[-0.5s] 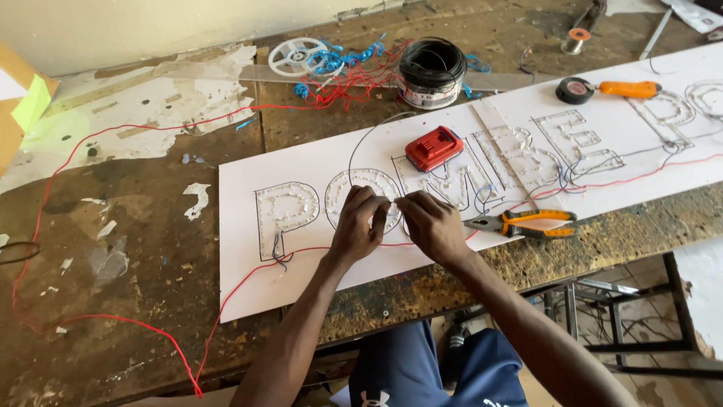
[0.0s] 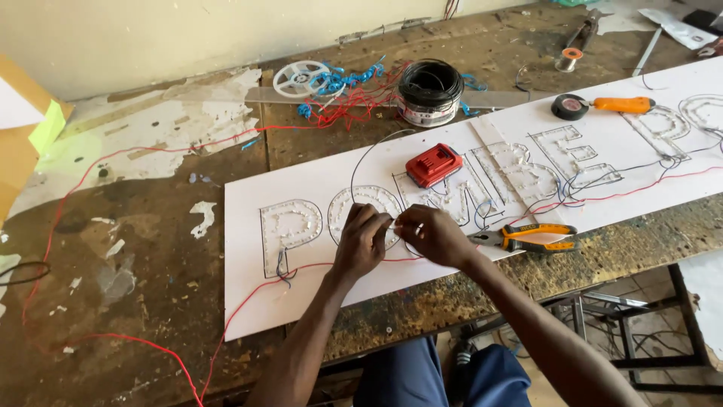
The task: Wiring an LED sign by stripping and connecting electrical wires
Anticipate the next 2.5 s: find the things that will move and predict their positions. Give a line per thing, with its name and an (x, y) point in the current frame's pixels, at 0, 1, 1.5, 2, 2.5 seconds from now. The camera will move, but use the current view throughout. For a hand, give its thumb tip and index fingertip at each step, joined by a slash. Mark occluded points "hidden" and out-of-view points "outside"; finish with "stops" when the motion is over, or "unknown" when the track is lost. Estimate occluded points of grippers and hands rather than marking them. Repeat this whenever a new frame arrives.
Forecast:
orange and black pliers: (525, 239) (525, 239) (513, 237) (443, 274) (369, 295)
thin black wire: (352, 183) (363, 178) (358, 186) (366, 161) (298, 222)
left hand: (386, 221)/(391, 225) (398, 230)/(402, 217) (351, 207)/(344, 188) (394, 139)/(399, 145) (262, 242)/(284, 240)
right hand: (400, 230)/(396, 225) (454, 237)/(450, 233) (535, 260)/(524, 252) (449, 284)/(450, 278) (359, 295)/(346, 278)

